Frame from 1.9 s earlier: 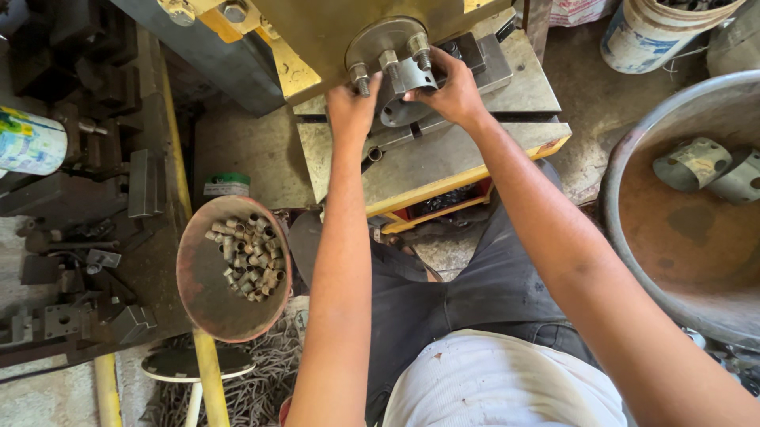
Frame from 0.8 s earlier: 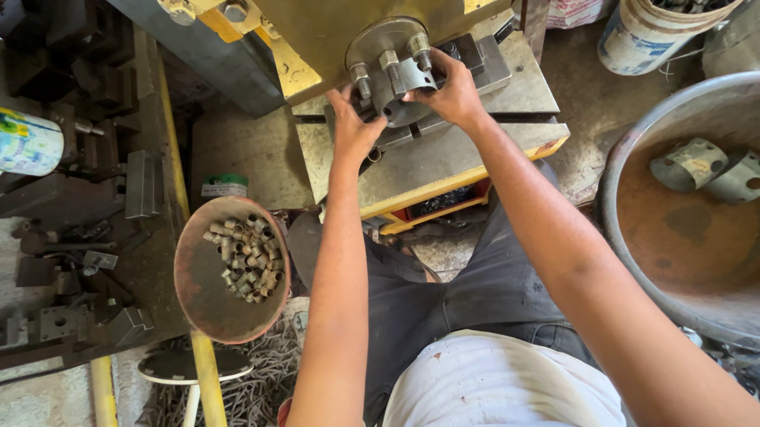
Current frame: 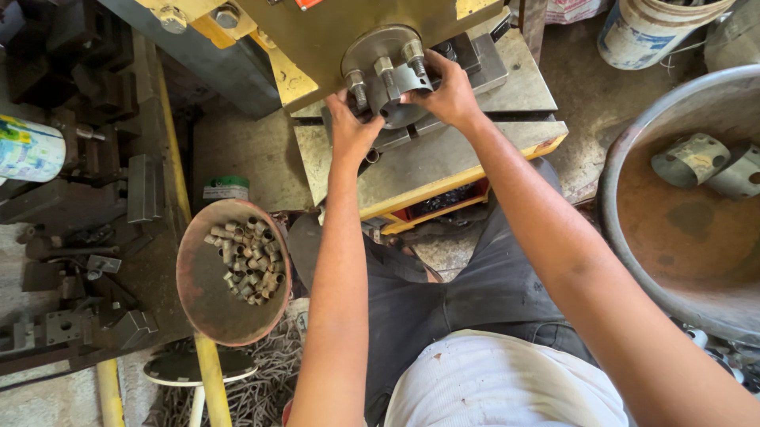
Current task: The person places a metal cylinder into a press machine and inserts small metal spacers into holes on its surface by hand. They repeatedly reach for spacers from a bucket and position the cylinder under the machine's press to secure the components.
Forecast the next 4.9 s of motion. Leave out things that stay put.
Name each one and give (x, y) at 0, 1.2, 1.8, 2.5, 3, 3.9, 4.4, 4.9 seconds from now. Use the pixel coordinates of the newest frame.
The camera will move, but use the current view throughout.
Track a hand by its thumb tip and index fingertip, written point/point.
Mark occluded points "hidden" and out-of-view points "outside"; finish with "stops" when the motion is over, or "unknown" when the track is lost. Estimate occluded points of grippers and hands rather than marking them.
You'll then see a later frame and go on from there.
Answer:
perforated metal cylinder: (401, 94) (463, 253) (452, 235) (416, 228) (411, 231) (421, 123) (409, 82) (400, 88)
small metal spacer: (360, 109) (412, 206) (418, 288) (367, 245) (366, 249) (378, 131) hidden hidden
small metal spacer: hidden hidden hidden hidden hidden hidden (277, 253) (345, 105)
left hand: (380, 116)/(337, 80) (412, 284)/(420, 283) (398, 279)/(400, 264) (377, 256)/(362, 232) (370, 260)/(354, 237) (288, 276)/(283, 274) (292, 246)/(281, 238) (364, 107)/(346, 88)
right hand: (401, 100)/(423, 51) (484, 228)/(501, 209) (468, 218)/(470, 185) (432, 250)/(426, 215) (429, 250)/(419, 222) (430, 138)/(448, 88) (413, 79)/(421, 43) (412, 93)/(429, 43)

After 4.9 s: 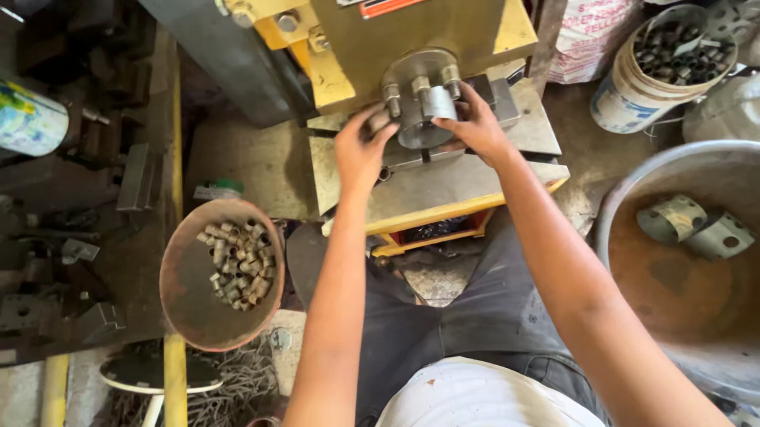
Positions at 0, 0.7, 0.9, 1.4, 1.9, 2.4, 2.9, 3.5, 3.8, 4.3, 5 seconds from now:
perforated metal cylinder: (426, 116) (431, 119) (433, 116) (428, 112) (429, 114) (430, 114) (431, 115) (433, 113) (430, 165) (432, 182) (432, 112)
small metal spacer: (378, 122) hidden hidden hidden hidden (391, 117) (393, 120) (393, 122) (393, 166) (398, 176) hidden
left hand: (395, 127)/(381, 107) (411, 100)/(401, 98) (412, 96)/(402, 102) (410, 94)/(398, 102) (415, 96)/(402, 97) (418, 129)/(393, 98) (416, 134)/(390, 96) (413, 136)/(385, 98) (399, 199)/(382, 161) (270, 252)/(249, 234) (251, 252)/(243, 249)
right hand: (438, 122)/(458, 81) (441, 127)/(454, 84) (445, 117)/(455, 77) (427, 117)/(448, 75) (428, 120)/(449, 74) (429, 120)/(451, 75) (438, 119)/(455, 82) (440, 123)/(463, 76) (440, 188)/(448, 144) (442, 203)/(455, 160) (441, 109)/(456, 76)

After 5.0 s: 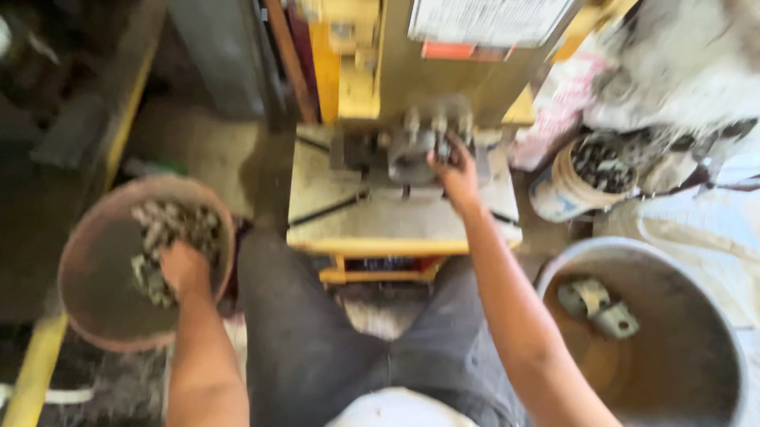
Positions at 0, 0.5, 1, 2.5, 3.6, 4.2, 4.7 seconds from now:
perforated metal cylinder: (418, 157) (416, 165) (423, 152) (422, 151) (424, 148) (425, 152) (431, 149)
small metal spacer: hidden (338, 170) hidden hidden hidden (383, 144) (342, 190)
left hand: (192, 250)/(183, 244) (360, 172)/(344, 156) (420, 140)/(404, 139) (406, 127)/(392, 122) (415, 120)/(399, 116) (380, 159)/(374, 135) (348, 198)/(335, 175)
right hand: (428, 157)/(445, 132) (429, 171)/(444, 144) (421, 161)/(441, 140) (430, 158)/(446, 129) (438, 149)/(455, 132) stops

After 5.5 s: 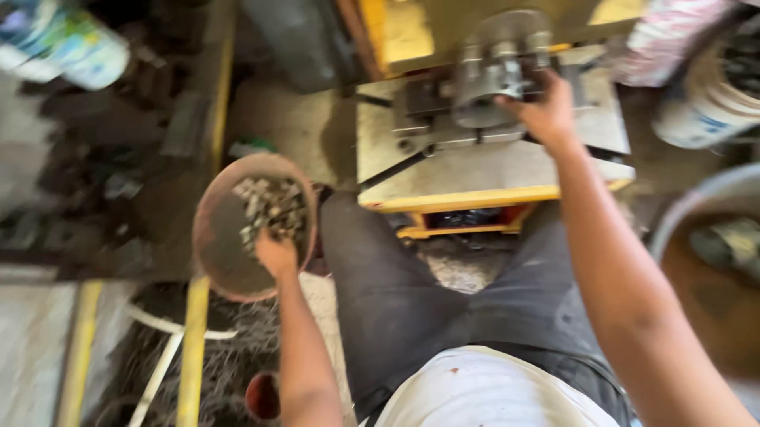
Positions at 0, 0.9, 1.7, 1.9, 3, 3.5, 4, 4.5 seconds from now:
perforated metal cylinder: (489, 90) (489, 99) (494, 106) (488, 102) (493, 99) (493, 100) (490, 101) (495, 120)
small metal spacer: hidden hidden hidden hidden (452, 98) (450, 99) (450, 101) (459, 129)
left hand: (289, 227)/(276, 223) (475, 79)/(458, 91) (478, 81)/(457, 81) (480, 80)/(462, 82) (485, 112)/(455, 75) (479, 116)/(447, 78) (477, 115)/(455, 77) (485, 150)/(462, 91)
right hand: (500, 101)/(520, 69) (502, 103)/(522, 68) (504, 108)/(525, 70) (496, 110)/(524, 77) (501, 102)/(519, 78) (502, 103)/(520, 80) (501, 105)/(517, 81) (509, 138)/(531, 81)

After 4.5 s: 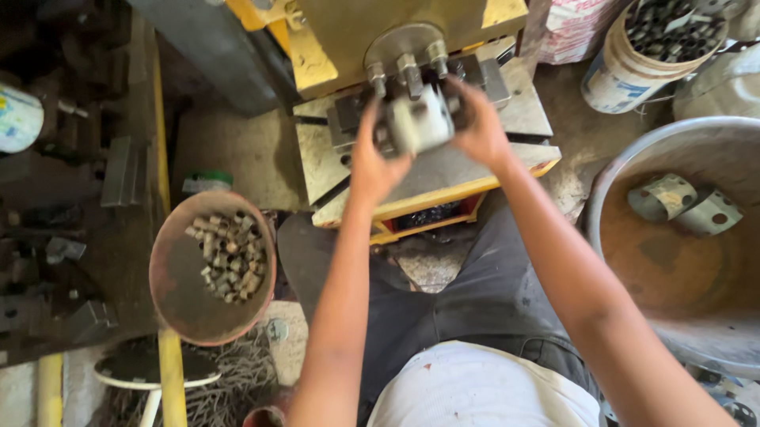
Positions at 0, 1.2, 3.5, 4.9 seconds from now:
perforated metal cylinder: (419, 121) outside hidden hidden
stained perforated metal cylinder: (661, 197) (661, 197) (456, 214) (404, 111)
left hand: (414, 153)/(378, 98) (471, 237)/(493, 233) (240, 246)/(231, 236) (383, 105)/(361, 92)
right hand: (438, 135)/(448, 76) outside (480, 240)/(472, 219) (411, 121)/(421, 76)

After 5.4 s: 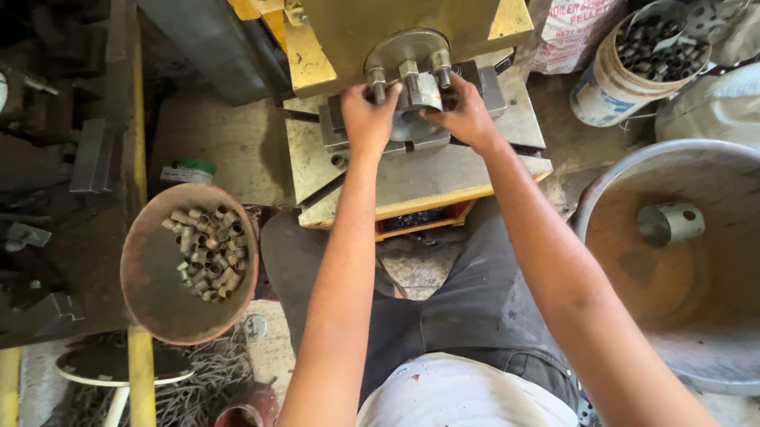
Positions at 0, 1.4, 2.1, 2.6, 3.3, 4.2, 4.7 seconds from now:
stained perforated metal cylinder: (416, 107) (412, 106) (410, 107) (411, 107) (414, 107) (413, 193) (411, 168)
small metal spacer: hidden hidden hidden (369, 111) (371, 108) (378, 190) (371, 165)
left hand: (397, 84)/(385, 87) (398, 87)/(384, 89) (401, 94)/(389, 85) (400, 125)/(370, 87) (403, 123)/(379, 90) (252, 232)/(237, 227) (248, 248)/(225, 244)
right hand: (423, 114)/(429, 85) (417, 110)/(436, 69) (416, 111)/(430, 75) (419, 110)/(431, 73) (427, 107)/(435, 84) (425, 208)/(430, 176) (427, 188)/(440, 141)

